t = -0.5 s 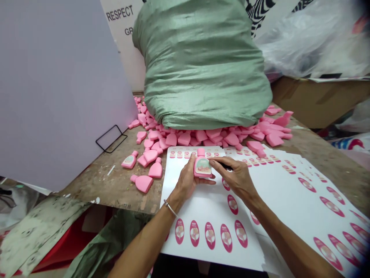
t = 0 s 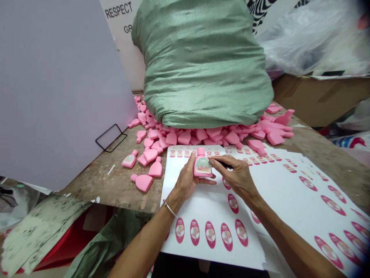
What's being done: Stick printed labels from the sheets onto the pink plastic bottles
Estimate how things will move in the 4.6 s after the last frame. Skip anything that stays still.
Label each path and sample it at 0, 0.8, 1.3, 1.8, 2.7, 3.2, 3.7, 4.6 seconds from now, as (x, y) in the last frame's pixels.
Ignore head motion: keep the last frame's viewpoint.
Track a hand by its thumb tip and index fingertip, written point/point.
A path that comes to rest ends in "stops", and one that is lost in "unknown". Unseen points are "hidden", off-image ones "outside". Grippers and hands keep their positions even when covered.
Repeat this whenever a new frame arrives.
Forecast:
pink plastic bottle: (202, 164) (183, 175) (129, 166) stops
pink plastic bottle: (184, 137) (184, 137) (185, 137) (192, 165) (192, 165) (188, 163) (191, 167) (182, 185)
black tweezers: (224, 164) (219, 154) (195, 137) (208, 158) (209, 159) (220, 156) (212, 165) (210, 155)
green printed label: (203, 164) (183, 175) hidden hidden hidden hidden hidden hidden
green printed label: hidden (198, 163) (198, 163) (198, 163) (198, 163) (203, 155) (192, 166) (183, 185)
left hand: (195, 153)/(210, 158) (190, 177)/(189, 171) (169, 159)/(169, 156) (195, 159)/(193, 162) (196, 158)/(194, 163) (189, 155)/(192, 160) (180, 155)/(195, 159) (190, 187)/(190, 179)
right hand: (212, 162)/(209, 160) (205, 156)/(208, 149) (183, 139)/(191, 144) (208, 158)/(207, 160) (205, 159)/(206, 161) (209, 154)/(214, 156) (199, 162)/(196, 161) (196, 160)/(201, 150)

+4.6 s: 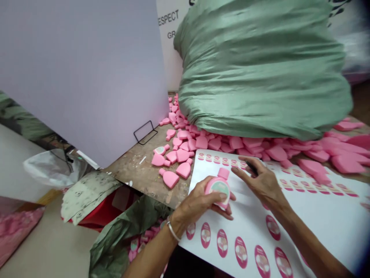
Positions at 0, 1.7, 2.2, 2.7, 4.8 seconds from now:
pink plastic bottle: hidden (172, 151) (172, 151) (170, 157) (203, 190)
pink plastic bottle: (170, 178) (131, 227) hidden hidden hidden
black tweezers: (251, 166) (145, 212) (220, 181) hidden hidden
left hand: (230, 195)/(227, 187) (121, 245)/(123, 235) (166, 154)/(174, 144) (175, 163)/(169, 158) (213, 192)/(207, 187)
right hand: (233, 168)/(238, 159) (138, 221)/(146, 216) (210, 182)/(210, 183) (259, 180)/(252, 180) outside

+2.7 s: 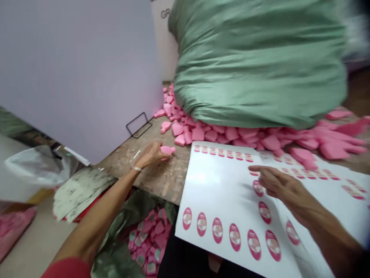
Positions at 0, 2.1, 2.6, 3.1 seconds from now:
pink plastic bottle: (166, 151) (200, 182) (198, 182) (217, 182)
black tweezers: hidden hidden outside (340, 242)
left hand: (172, 156)/(166, 151) (211, 184)/(205, 179) (211, 185)/(205, 179) (225, 174)/(213, 177)
right hand: (257, 170)/(249, 170) outside outside (321, 236)/(304, 227)

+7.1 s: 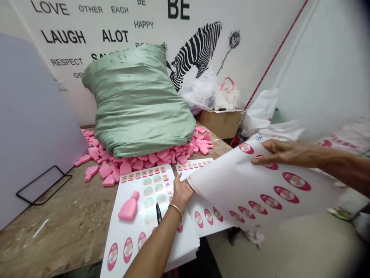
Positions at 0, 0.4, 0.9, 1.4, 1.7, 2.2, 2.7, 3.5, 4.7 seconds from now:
stack of label sheets: (263, 185) (248, 156) (229, 159) (228, 165) (231, 161) (233, 166) (239, 161) (230, 166) (234, 170)

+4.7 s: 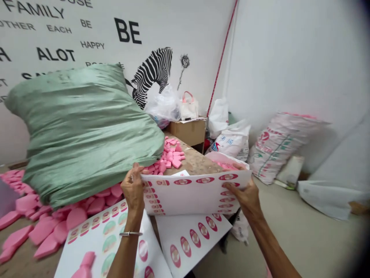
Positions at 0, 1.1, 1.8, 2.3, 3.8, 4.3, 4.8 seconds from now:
stack of label sheets: (194, 193) (199, 187) (206, 189) (211, 223) (189, 207) (185, 214) (179, 218)
left hand: (139, 165)/(146, 168) (157, 194)/(159, 191) (164, 185)/(164, 180) (161, 198)/(160, 196) unknown
right hand: (221, 183)/(229, 170) (220, 188)/(223, 178) (225, 195)/(229, 186) (222, 227)/(223, 226) (224, 212)/(227, 212) (161, 172)/(162, 168) (144, 179)/(147, 179)

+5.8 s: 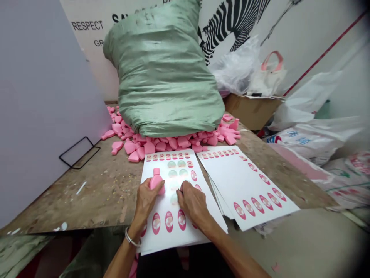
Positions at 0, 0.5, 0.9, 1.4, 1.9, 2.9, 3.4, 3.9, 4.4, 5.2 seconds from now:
pink plastic bottle: (156, 182) (132, 195) (133, 198) (167, 192) (170, 199) (173, 201) (172, 200) (127, 180) (131, 170) (131, 170)
pink plastic bottle: hidden hidden hidden (184, 142) (184, 142) (184, 142) (184, 142) (184, 141) (169, 179) (185, 199)
black tweezers: (181, 193) (227, 211) (270, 228) (194, 185) (191, 193) (192, 193) (190, 192) (189, 142) (195, 181) (200, 193)
green printed label: (175, 199) (175, 199) (175, 199) (175, 199) (175, 199) (173, 201) (173, 200) (131, 180) hidden hidden
left hand: (165, 180)/(160, 184) (137, 190)/(136, 191) (140, 191)/(139, 191) (171, 185)/(172, 188) (176, 191)/(174, 193) (161, 190)/(176, 191) (178, 199)/(177, 191) (132, 178)/(128, 175) (175, 176)/(177, 179) (189, 194)/(189, 198)
right hand: (175, 192)/(183, 193) (294, 204)/(289, 208) (282, 211)/(288, 210) (196, 183)/(193, 185) (188, 190)/(190, 193) (180, 193)/(177, 193) (180, 193)/(180, 188) (180, 148)/(189, 143) (188, 183)/(187, 176) (195, 191)/(199, 192)

